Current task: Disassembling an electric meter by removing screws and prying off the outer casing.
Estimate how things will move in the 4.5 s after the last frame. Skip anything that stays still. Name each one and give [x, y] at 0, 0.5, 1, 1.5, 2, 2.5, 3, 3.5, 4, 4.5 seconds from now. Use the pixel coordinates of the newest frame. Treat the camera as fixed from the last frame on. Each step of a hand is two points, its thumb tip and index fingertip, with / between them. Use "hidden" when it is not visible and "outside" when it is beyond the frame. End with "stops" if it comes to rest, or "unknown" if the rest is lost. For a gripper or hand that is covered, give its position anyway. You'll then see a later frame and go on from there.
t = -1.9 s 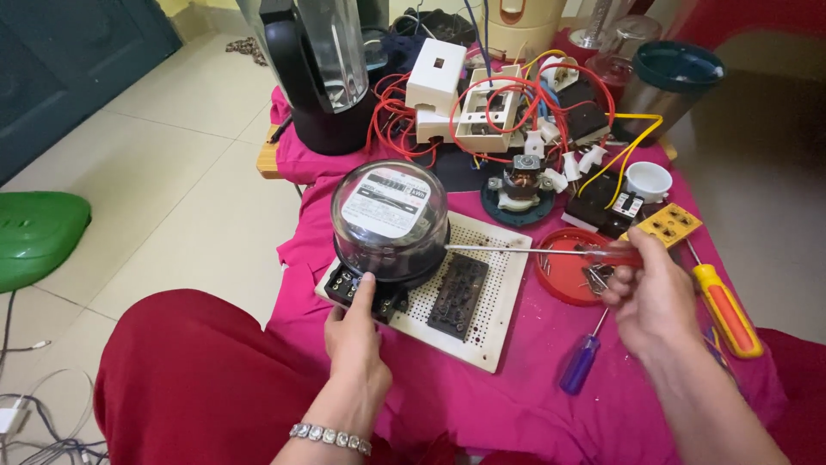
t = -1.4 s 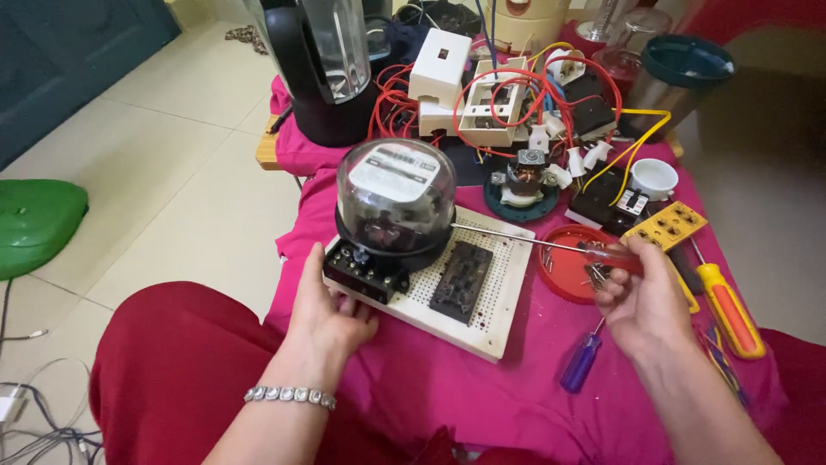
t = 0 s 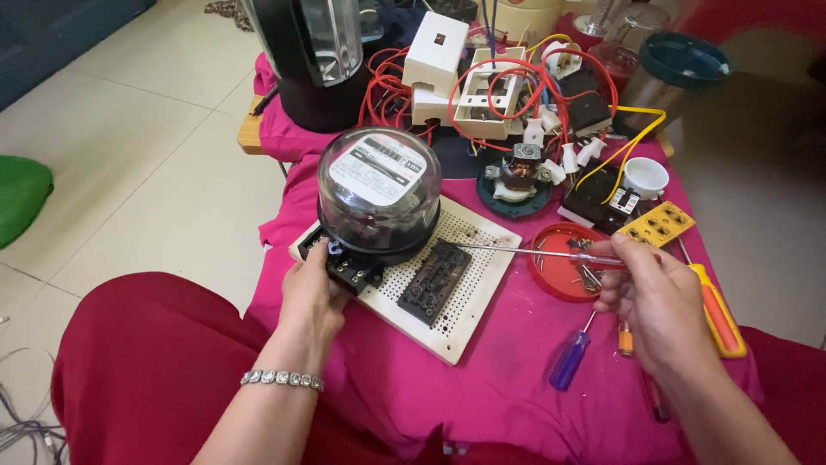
long screwdriver with red handle: [568, 256] [566, 254] [565, 258] [549, 280] [536, 253] [516, 234] [406, 230] [424, 220] [415, 213] [373, 234]
left hand: [320, 243]/[331, 249] [316, 237]/[317, 242] [319, 242]/[324, 263] [319, 272]/[316, 278] [420, 327]/[416, 311] [427, 318]/[426, 311] [425, 320]/[424, 301] [426, 318]/[422, 308] [427, 317]/[428, 308] [429, 318]/[430, 304]
right hand: [623, 239]/[593, 248] [632, 237]/[601, 246] [640, 241]/[607, 254] [625, 236]/[591, 262] [575, 187]/[565, 226] [527, 176]/[525, 217] [368, 230]/[396, 220] [400, 233]/[396, 201] [402, 213]/[384, 114] [341, 215]/[362, 263]

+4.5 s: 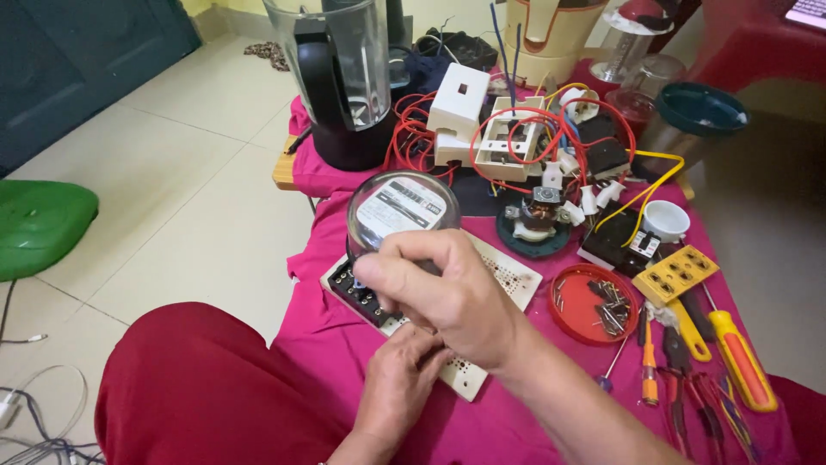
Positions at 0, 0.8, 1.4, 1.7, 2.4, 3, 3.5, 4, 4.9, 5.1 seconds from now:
long screwdriver with red handle: [403, 284] [464, 283] [454, 280] [464, 267] [468, 269] [600, 284] [701, 322] [772, 326] [671, 279] [623, 257]
left hand: [448, 358]/[449, 344] [446, 360]/[445, 349] [447, 360]/[443, 349] [447, 363]/[445, 349] [450, 364]/[439, 354] [459, 366]/[454, 357] [524, 354]/[530, 336] [578, 290]/[576, 283] [488, 330]/[483, 305] [468, 336]/[459, 295]
right hand: [375, 266]/[391, 311] [450, 217]/[440, 208] [455, 242]/[431, 199] [448, 274]/[446, 219] [455, 278]/[458, 217] [629, 262]/[629, 237] [753, 309]/[752, 307] [812, 316]/[818, 307] [714, 263]/[710, 263] [654, 240]/[657, 231]

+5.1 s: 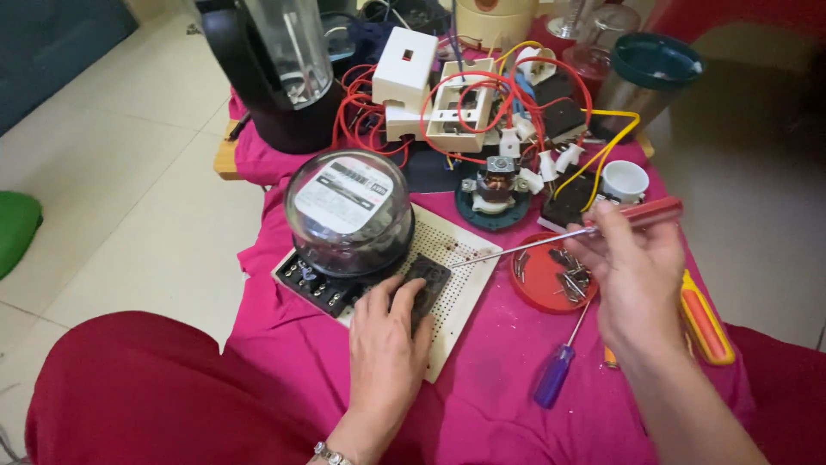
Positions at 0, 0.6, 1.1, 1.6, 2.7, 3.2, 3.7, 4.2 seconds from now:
electric meter mounted on white perforated board: [369, 249] [369, 249] [370, 252] [374, 251] [375, 251] [370, 246] [371, 249] [411, 295]
long screwdriver with red handle: [581, 231] [563, 201] [483, 246] [468, 242] [459, 230] [442, 216] [473, 235] [520, 342]
left hand: [429, 323]/[417, 282] [422, 312]/[405, 280] [357, 287]/[335, 280] [288, 264]/[286, 280] [272, 253]/[282, 268] [278, 239]/[265, 257] [271, 234]/[268, 238] [323, 244]/[337, 235]
right hand: [610, 211]/[614, 201] [565, 173]/[584, 167] [465, 249]/[467, 232] [451, 246]/[467, 229] [433, 239]/[455, 230] [423, 235]/[433, 231] [438, 255]/[465, 242] [477, 338]/[491, 340]

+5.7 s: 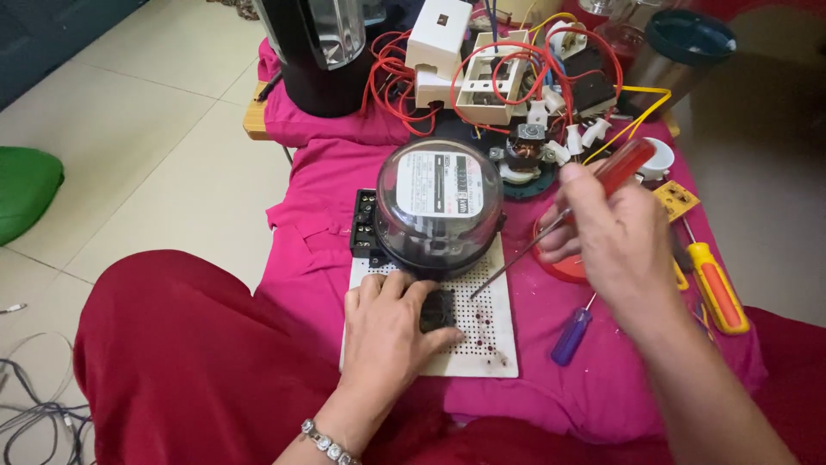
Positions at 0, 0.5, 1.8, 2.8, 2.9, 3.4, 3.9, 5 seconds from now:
long screwdriver with red handle: [572, 209] [521, 213] [435, 227] [428, 200] [421, 201] [418, 208] [423, 210] [425, 235]
left hand: [459, 335]/[432, 285] [458, 334]/[432, 287] [447, 295]/[444, 289] [443, 297]/[441, 287] [444, 296]/[441, 288] [446, 297]/[445, 288] [443, 296]/[440, 290] [438, 302]/[439, 293]
right hand: [573, 172]/[551, 220] [510, 194]/[501, 214] [418, 181]/[403, 170] [405, 219]/[429, 178] [403, 223]/[418, 181] [417, 228]/[387, 180] [416, 231]/[423, 188] [426, 262]/[379, 209]

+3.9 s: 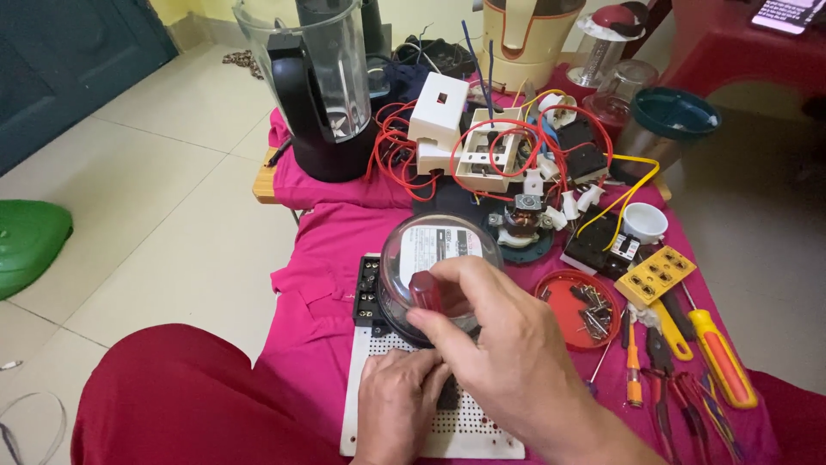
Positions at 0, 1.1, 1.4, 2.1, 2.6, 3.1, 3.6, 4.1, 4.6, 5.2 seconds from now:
long screwdriver with red handle: [430, 302] [432, 331] [439, 332] [455, 296] [450, 301] [457, 303] [449, 311] [455, 298] [454, 313] [446, 331]
left hand: [448, 371]/[445, 363] [443, 377]/[444, 367] [436, 389]/[443, 381] [455, 370]/[453, 363] [448, 370]/[443, 365] [449, 370]/[450, 362] [453, 374]/[451, 366] [450, 369]/[443, 368] [455, 376]/[452, 367] [452, 382]/[452, 369]
right hand: [423, 323]/[429, 281] [433, 360]/[386, 302] [395, 332]/[399, 351] [432, 247]/[420, 286] [437, 266]/[426, 274] [459, 221]/[429, 251] [456, 251]/[432, 312] [426, 273]/[420, 283] [428, 274]/[471, 329] [418, 317]/[463, 339]

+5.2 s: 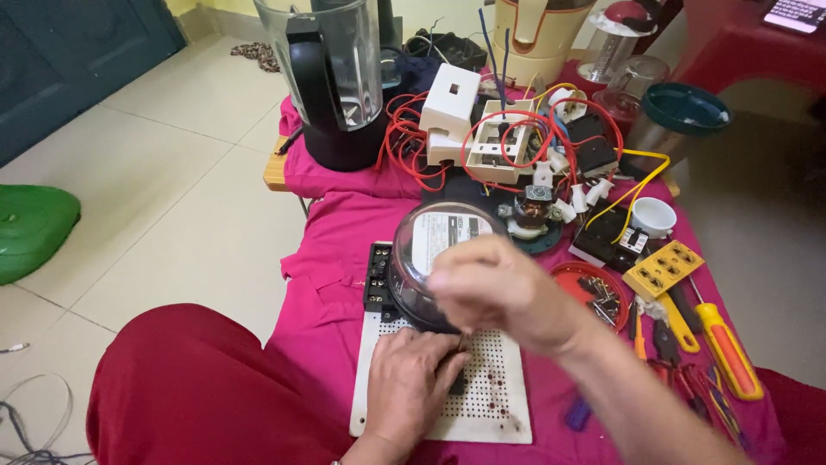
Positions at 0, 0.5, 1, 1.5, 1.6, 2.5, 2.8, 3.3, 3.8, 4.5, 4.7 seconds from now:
long screwdriver with red handle: [466, 297] [482, 277] [465, 308] [465, 298] [464, 298] [447, 289] [465, 300] [476, 285] [450, 273] [505, 282] [489, 274]
left hand: [462, 359]/[463, 346] [461, 353]/[459, 348] [459, 355]/[458, 350] [462, 357]/[457, 348] [461, 358]/[461, 343] [450, 356]/[443, 349] [471, 359]/[462, 353] [457, 353]/[458, 350] [458, 351]/[450, 351] [480, 345]/[486, 320] [477, 335]/[479, 319]
right hand: [438, 284]/[481, 305] [458, 240]/[459, 238] [438, 248]/[465, 297] [443, 220]/[407, 291] [436, 233]/[410, 313] [391, 320]/[399, 269] [410, 314]/[462, 340] [442, 268]/[443, 252] [401, 270]/[412, 240] [544, 196]/[487, 303] [519, 200]/[446, 239]

